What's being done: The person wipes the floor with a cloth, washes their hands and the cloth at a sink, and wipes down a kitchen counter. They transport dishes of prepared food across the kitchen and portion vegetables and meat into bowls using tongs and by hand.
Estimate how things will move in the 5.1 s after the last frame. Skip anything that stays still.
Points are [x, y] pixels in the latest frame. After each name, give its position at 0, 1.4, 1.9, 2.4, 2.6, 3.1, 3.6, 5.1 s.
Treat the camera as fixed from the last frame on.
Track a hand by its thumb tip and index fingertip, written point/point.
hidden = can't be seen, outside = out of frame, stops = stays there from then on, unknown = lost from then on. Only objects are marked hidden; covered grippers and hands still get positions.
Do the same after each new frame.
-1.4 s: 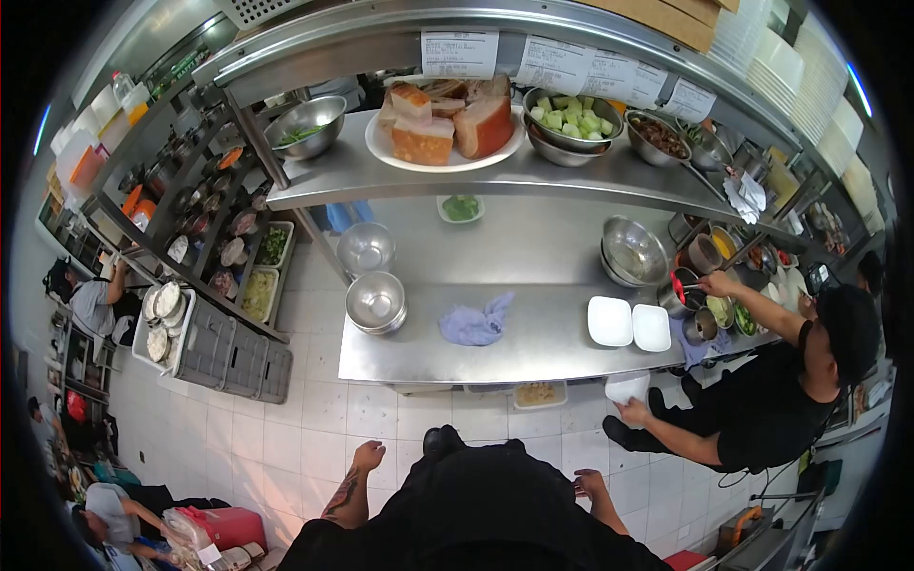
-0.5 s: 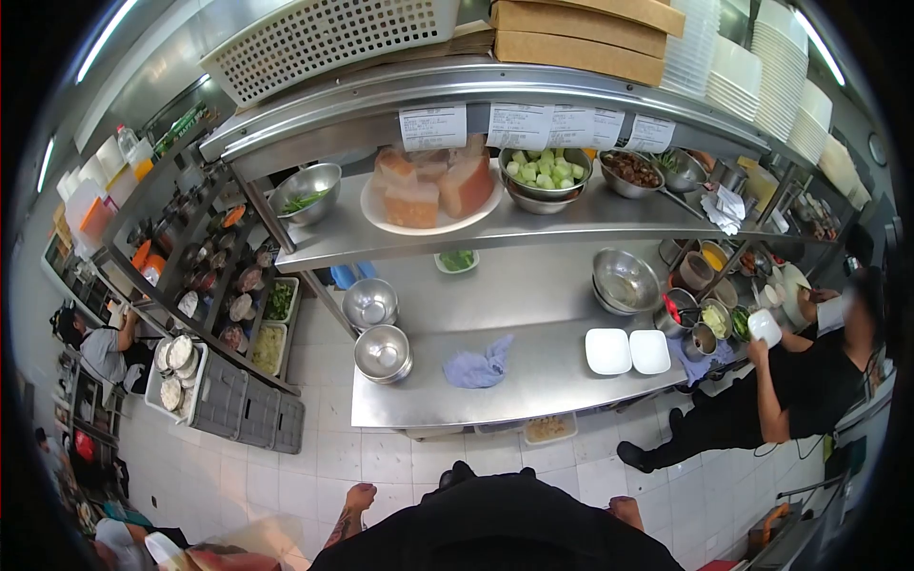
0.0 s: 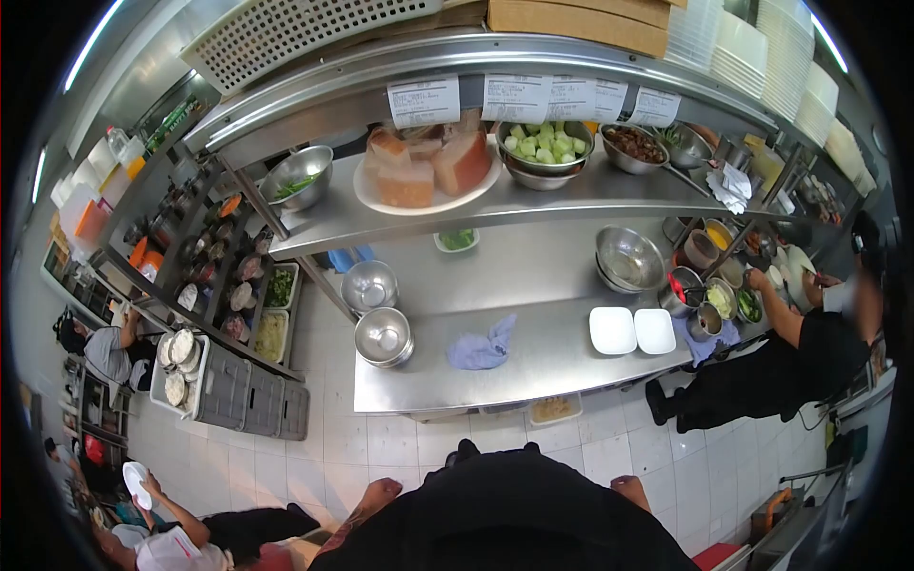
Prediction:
left hand: [399, 484]/[398, 484] [470, 454]/[470, 451] [460, 461]/[459, 461] [480, 458]/[480, 460] [475, 448]/[472, 452] [415, 517]/[412, 519] [424, 485]/[424, 488] [417, 540]/[426, 541]
right hand: [613, 479]/[612, 481] [551, 463]/[546, 456] [542, 453]/[543, 450] [567, 456]/[561, 457] [574, 446]/[573, 451] [572, 552]/[570, 552] [577, 527]/[576, 526] [593, 505]/[591, 507]

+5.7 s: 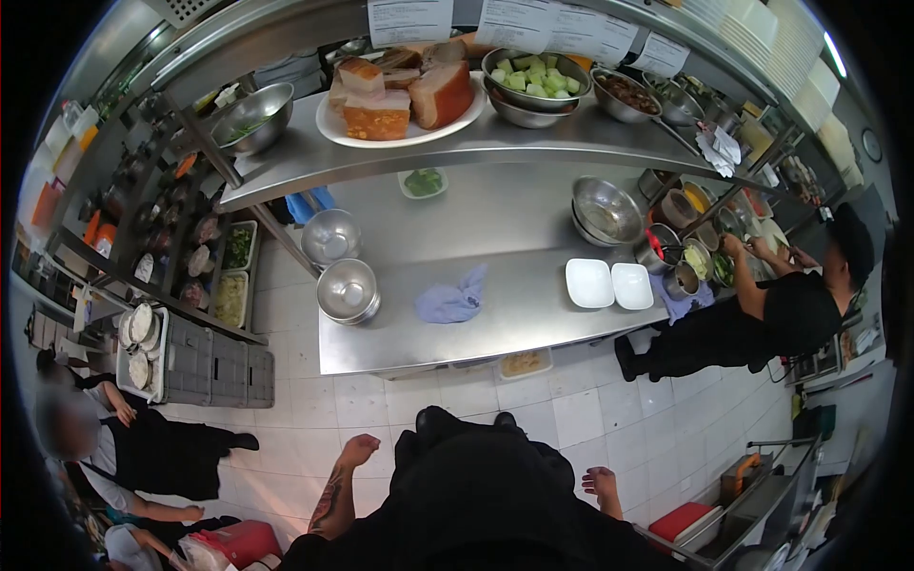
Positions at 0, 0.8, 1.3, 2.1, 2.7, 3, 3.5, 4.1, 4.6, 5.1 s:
left hand: [377, 440]/[377, 439] [375, 441]/[376, 444] [349, 459]/[350, 456] [403, 452]/[403, 452] [396, 455]/[393, 458] stops
right hand: [592, 465]/[587, 468] [565, 445]/[546, 453] [572, 442]/[562, 442] [562, 442]/[550, 445] [560, 446]/[547, 448] [562, 445]/[549, 446] stops

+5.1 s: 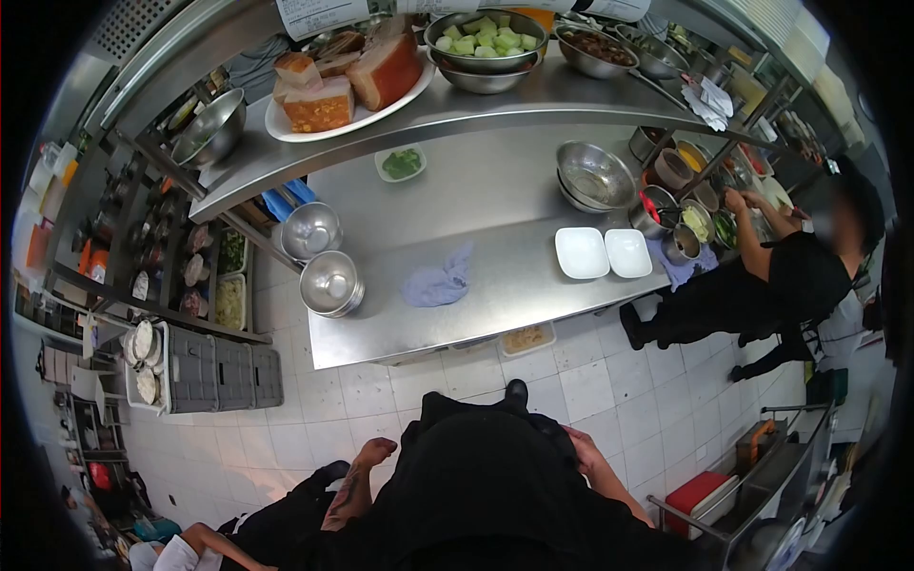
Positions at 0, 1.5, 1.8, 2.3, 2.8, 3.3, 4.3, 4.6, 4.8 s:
left hand: [396, 441]/[394, 443] [561, 433]/[562, 430] [562, 440]/[567, 430] [557, 442]/[574, 423] [558, 443]/[571, 425] [564, 448]/[573, 434] [565, 432]/[573, 416] [556, 438]/[573, 422] [554, 438]/[571, 423]
right hand: [561, 427]/[555, 424] [572, 451]/[577, 427] [574, 450]/[577, 429] [578, 449]/[578, 428] [582, 467]/[583, 449] [582, 476]/[584, 460] [583, 446]/[574, 435] [571, 447]/[562, 435] [568, 450]/[563, 434]

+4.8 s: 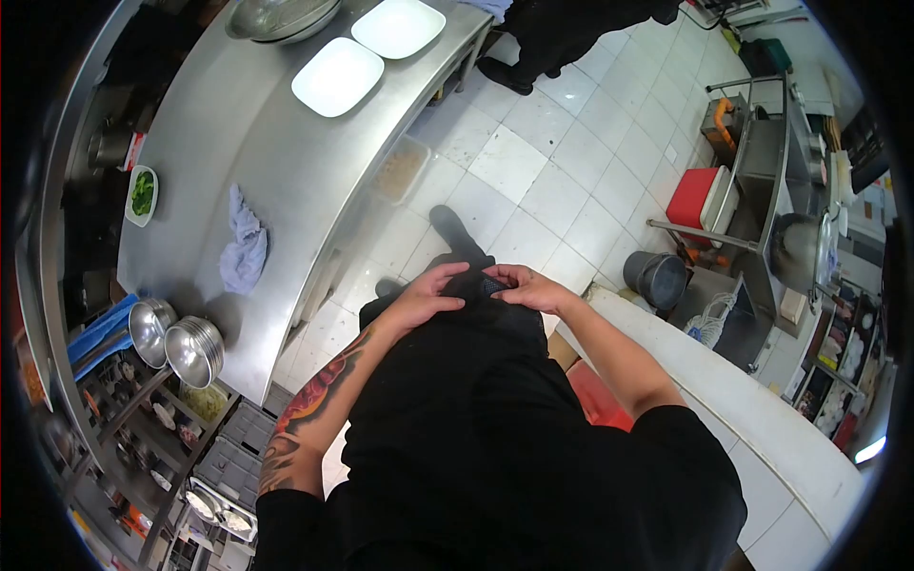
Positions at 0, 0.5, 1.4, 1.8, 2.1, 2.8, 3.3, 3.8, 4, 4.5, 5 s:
left hand: [463, 301]/[472, 264] [460, 295]/[465, 265] [440, 343]/[454, 325] [446, 348]/[460, 333] [451, 346]/[466, 329] [450, 341]/[468, 316] [432, 340]/[451, 322] [399, 322]/[412, 307] [368, 336]/[375, 320] [323, 344]/[326, 329] [302, 392]/[302, 379]
right hand: [494, 295]/[479, 276] [500, 282]/[487, 272] [485, 284]/[473, 276] [477, 276]/[470, 285] [476, 271]/[465, 287] [499, 271]/[492, 292] [488, 269]/[484, 290] [504, 265]/[497, 283] [499, 275]/[494, 273] [434, 247]/[437, 242] [306, 279]/[304, 263]

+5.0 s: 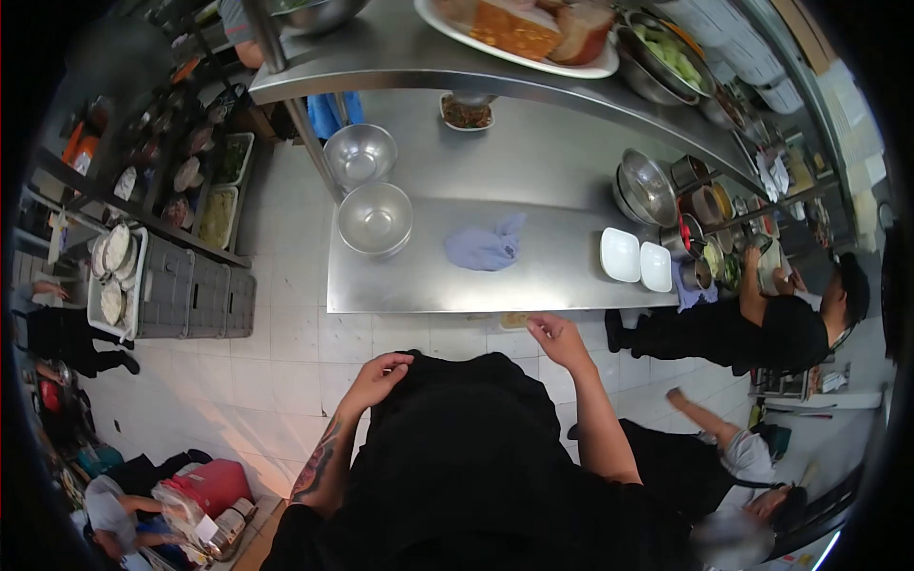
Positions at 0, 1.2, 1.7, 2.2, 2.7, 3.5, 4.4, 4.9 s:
white square dish with greens and stir-fry: [467, 111] [463, 113] [477, 152] [524, 245] [508, 307] [351, 419] [98, 444] [63, 429]
left hand: [405, 365]/[412, 357] [396, 324]/[376, 304] [394, 330]/[377, 306] [470, 289]/[477, 279] [450, 294]/[483, 284] [324, 416]/[331, 377] [128, 448]/[123, 423] [87, 436]/[83, 418]
right hand: [531, 325]/[533, 314] [463, 124]/[459, 127] [494, 164]/[489, 169] [553, 269]/[545, 268] [542, 313]/[532, 313] [428, 366]/[410, 359] [120, 413]/[125, 410] [76, 407]/[78, 406]

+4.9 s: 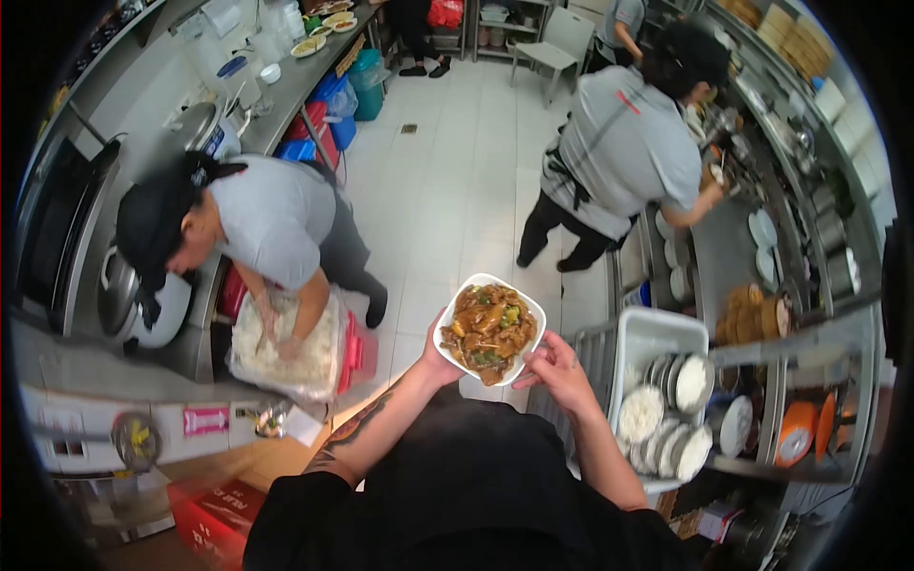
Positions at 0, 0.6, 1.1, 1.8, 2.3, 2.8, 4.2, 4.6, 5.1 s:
white square dish with greens and stir-fry: [488, 330] [416, 54] [362, 27] [346, 14] [328, 27] [323, 32] hidden hidden hidden
left hand: [448, 299]/[487, 294] [402, 105]/[424, 99] [354, 69]/[370, 64] [312, 49]/[317, 56] [309, 57]/[310, 63] [377, 118]/[377, 137] [482, 507]/[482, 504] outside outside
right hand: [529, 350]/[524, 333] [455, 105]/[448, 104] [390, 57]/[386, 60] [365, 36]/[363, 39] [341, 47]/[339, 50] [357, 85]/[354, 91] outside outside outside

